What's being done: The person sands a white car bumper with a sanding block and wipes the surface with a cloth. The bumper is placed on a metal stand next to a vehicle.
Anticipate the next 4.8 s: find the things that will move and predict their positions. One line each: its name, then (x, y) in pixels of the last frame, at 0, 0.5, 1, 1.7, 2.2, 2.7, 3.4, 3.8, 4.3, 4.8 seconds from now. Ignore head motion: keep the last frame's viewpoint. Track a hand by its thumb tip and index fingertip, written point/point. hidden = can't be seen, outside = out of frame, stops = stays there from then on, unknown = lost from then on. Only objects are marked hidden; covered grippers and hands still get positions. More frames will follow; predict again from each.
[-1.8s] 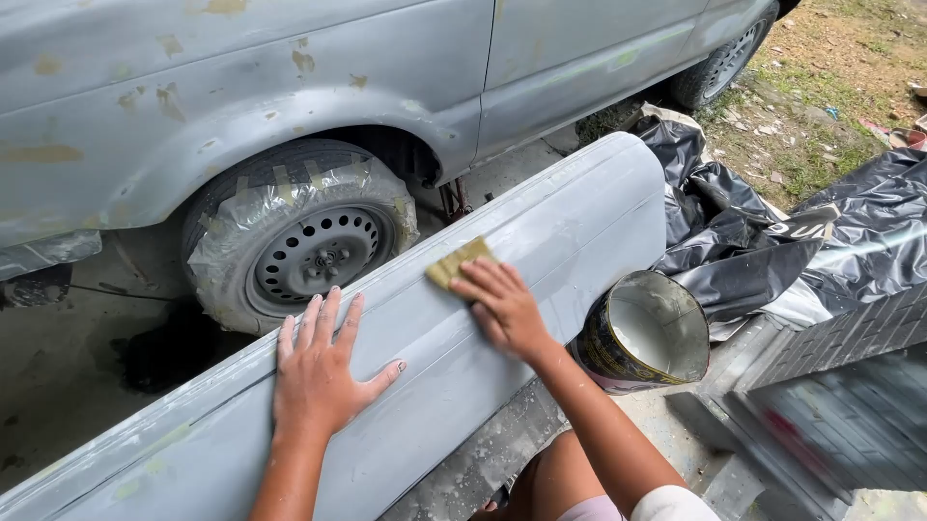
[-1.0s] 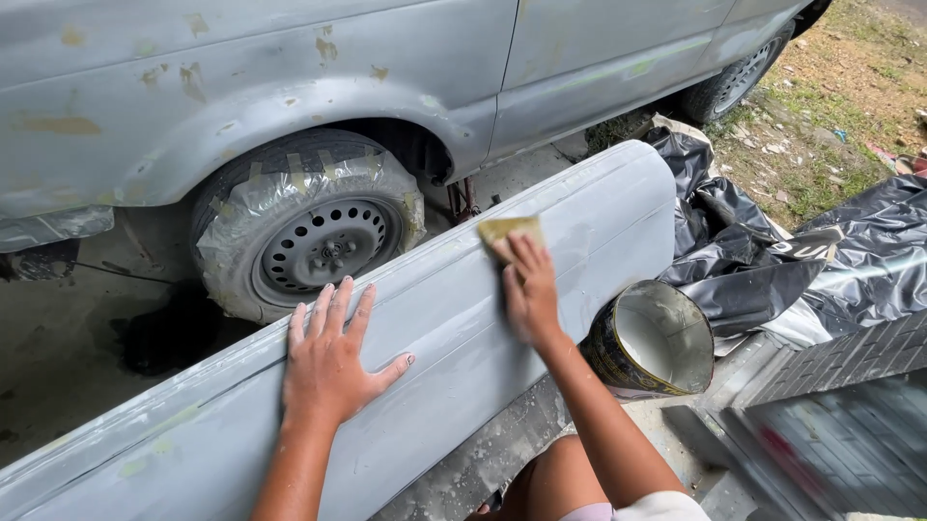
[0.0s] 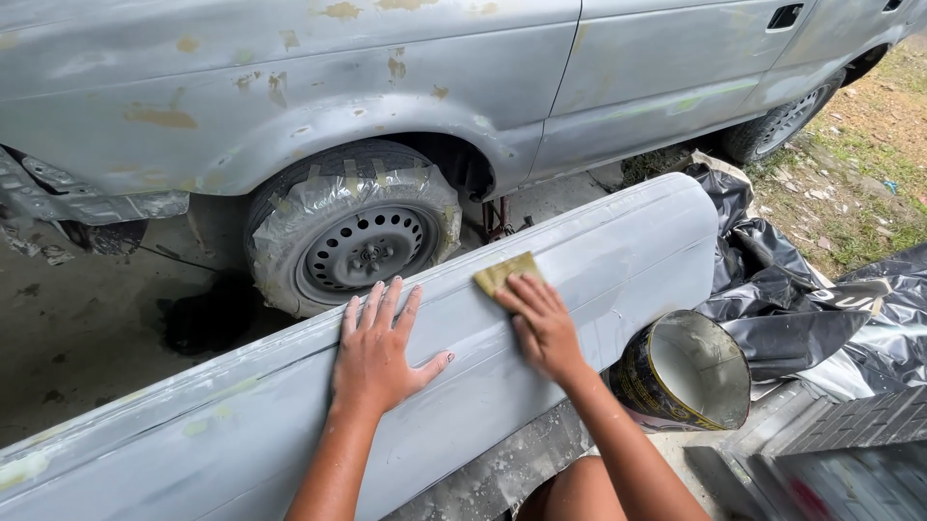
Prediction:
yellow-brown sandpaper sheet: (510, 279) (619, 247) (380, 347) (305, 386) (445, 324) (454, 315) (345, 345) (126, 441) (290, 367) (304, 409)
left hand: (448, 357)/(417, 290) (411, 383)/(398, 319) (258, 443)/(214, 376) (116, 513)/(63, 461) (112, 512)/(51, 468) outside/(25, 482) outside outside outside outside
right hand: (514, 317)/(496, 291) (605, 261)/(621, 237) (362, 399)/(349, 357) (294, 446)/(271, 407) (421, 360)/(423, 320) (446, 357)/(433, 322) (361, 384)/(329, 355) (134, 500)/(91, 470) (319, 392)/(278, 383) (297, 421)/(251, 400)

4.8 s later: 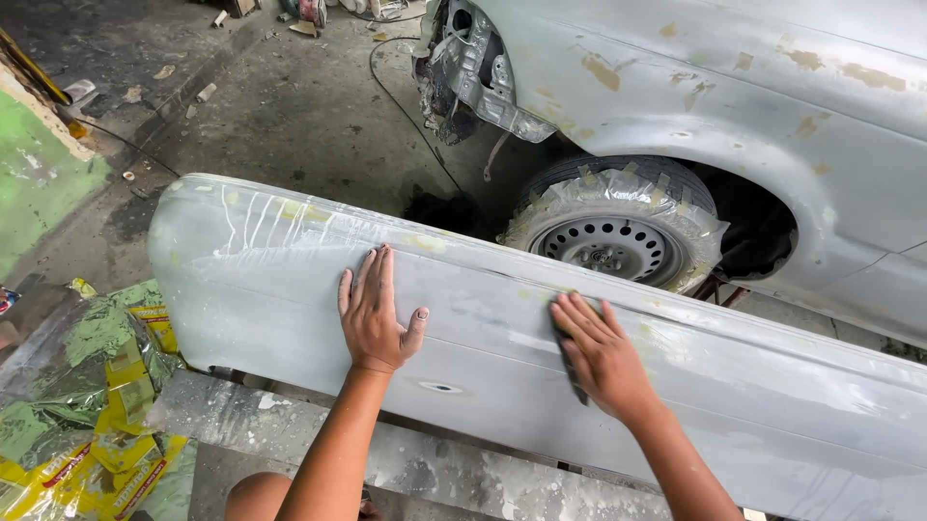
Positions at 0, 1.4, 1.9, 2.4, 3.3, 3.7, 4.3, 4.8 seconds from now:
yellow-brown sandpaper sheet: (579, 340) (450, 270) (589, 321) (490, 315) (537, 338) (540, 339) (542, 328) (537, 327)
off-white cloth rag: hidden hidden hidden hidden hidden outside (617, 296) (619, 286)
left hand: (428, 312)/(391, 252) (409, 313)/(377, 252) (415, 307)/(382, 251) (419, 327)/(382, 269) (584, 360)/(562, 305) (580, 363)/(575, 312) (582, 368)/(577, 315) (528, 390)/(565, 337)
right hand: (565, 343)/(550, 306) (415, 301)/(412, 248) (561, 340)/(562, 291) (462, 358)/(469, 298) outside outside (607, 318)/(629, 314) (613, 301)/(632, 308)

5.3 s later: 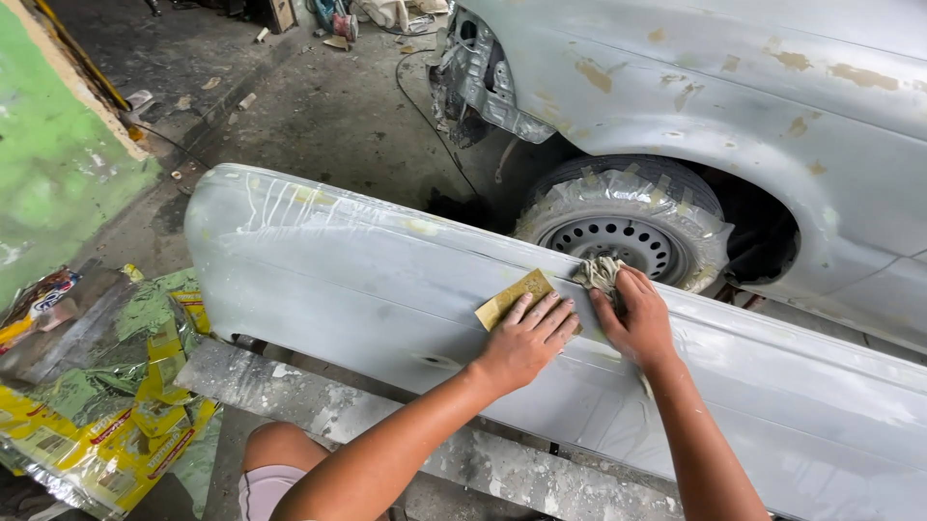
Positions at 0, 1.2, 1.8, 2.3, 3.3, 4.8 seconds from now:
yellow-brown sandpaper sheet: (524, 308) (436, 281) (374, 246) (337, 235) (323, 236) (309, 238)
off-white cloth rag: (604, 275) (524, 234) (538, 243) (545, 246) stops
left hand: (562, 347)/(576, 317) (460, 307)/(469, 272) (389, 278)/(397, 245) (350, 257)/(355, 230) (350, 256)/(350, 226) (340, 248)/(333, 220)
right hand: (593, 292)/(615, 300) (528, 253)/(541, 252) (542, 252)/(559, 262) (542, 257)/(568, 268) (541, 247)/(566, 266) (545, 245)/(575, 267)

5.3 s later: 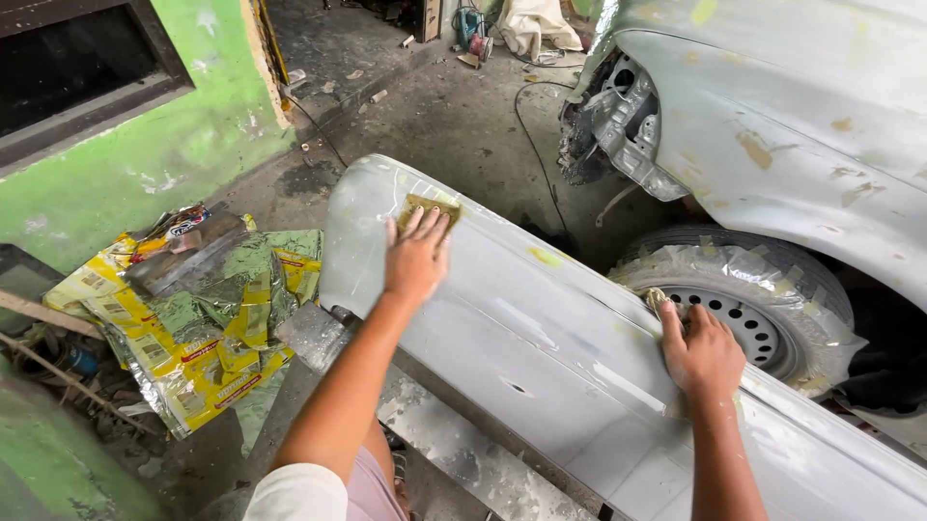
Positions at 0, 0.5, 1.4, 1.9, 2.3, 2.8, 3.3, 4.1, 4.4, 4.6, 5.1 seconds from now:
yellow-brown sandpaper sheet: (426, 224) (446, 237) (415, 229) (496, 264) (475, 264) (476, 268) (479, 254) (580, 312) (468, 249) (523, 274) (465, 247)
left hand: (447, 240)/(448, 218) (460, 260)/(466, 233) (434, 247)/(436, 233) (499, 291)/(513, 266) (594, 351)/(598, 310) (482, 263)/(438, 222) (475, 244)/(486, 241) (587, 302)/(593, 294) (475, 240)/(476, 234) (526, 261)/(532, 257) (468, 237)/(473, 232)

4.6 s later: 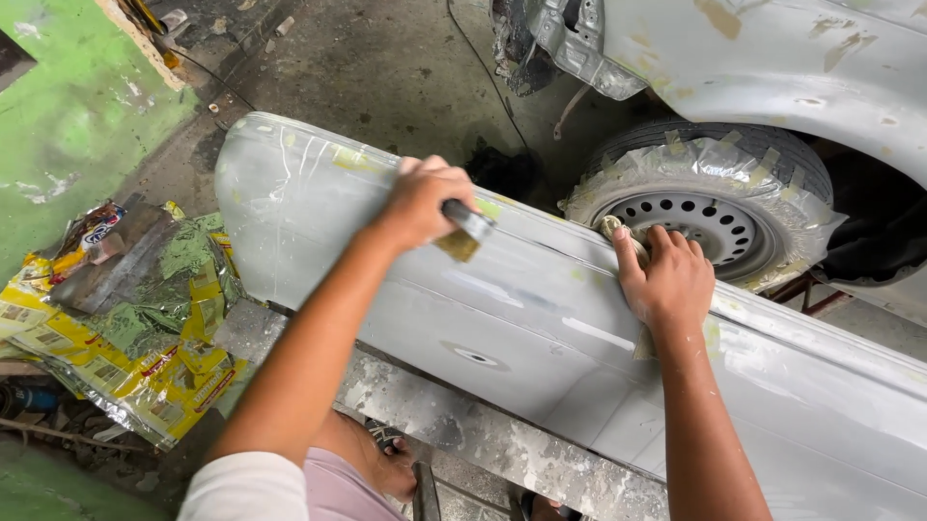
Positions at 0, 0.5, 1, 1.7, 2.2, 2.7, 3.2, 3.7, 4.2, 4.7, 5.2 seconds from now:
yellow-brown sandpaper sheet: (463, 233) (390, 213) (588, 278) (412, 218) (607, 291) (353, 200) (512, 264) (336, 185) (559, 312) (334, 212) (276, 250)
off-white cloth rag: (614, 232) (617, 234) (622, 236) (619, 235) (626, 236) (618, 236) (620, 239) (619, 236) (622, 236) (549, 239) (277, 142)
left hand: (464, 218)/(469, 213) (390, 202)/(394, 196) (591, 260)/(602, 259) (412, 205)/(415, 200) (606, 278)/(618, 264) (363, 187)/(342, 175) (517, 255)/(518, 243) (329, 168)/(316, 174) (557, 288)/(544, 292) (314, 185)/(303, 197) (240, 241)/(246, 240)
right hand: (617, 233)/(646, 258) (630, 231)/(649, 261) (630, 227)/(649, 259) (641, 223)/(642, 256) (652, 226)/(650, 259) (643, 227)/(643, 256) (643, 231)/(646, 257) (645, 230)/(649, 263) (644, 236)/(659, 269) (512, 308)/(544, 251) (251, 203)/(281, 158)

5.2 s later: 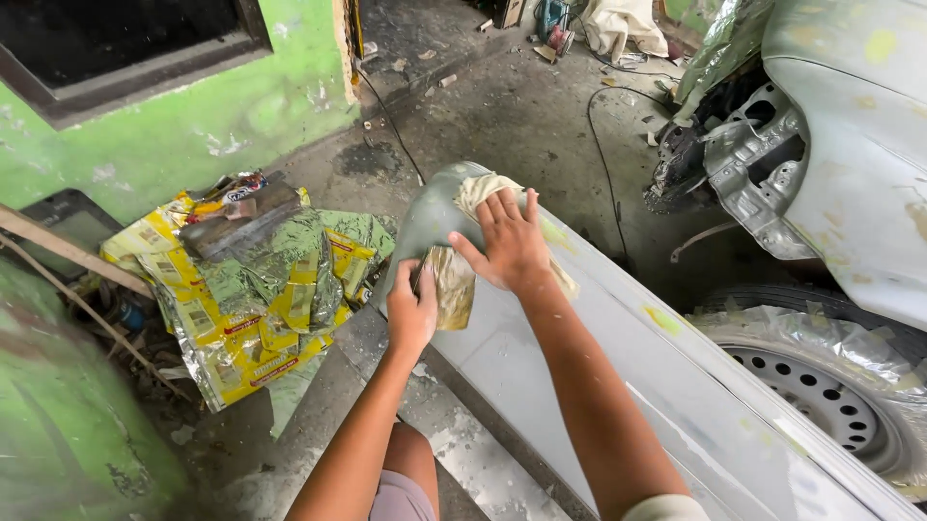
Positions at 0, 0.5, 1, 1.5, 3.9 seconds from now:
yellow-brown sandpaper sheet: (448, 287) (516, 316) (593, 327) stops
off-white cloth rag: (490, 198) (622, 283) (735, 373) (735, 371) (763, 402)
left hand: (423, 268)/(423, 268) (505, 304)/(497, 283) (597, 329)/(605, 326) (573, 476)/(568, 441) outside
right hand: (450, 240)/(481, 210) (611, 310)/(630, 309) (722, 392)/(739, 395) (730, 392)/(746, 398) (791, 431)/(788, 403)

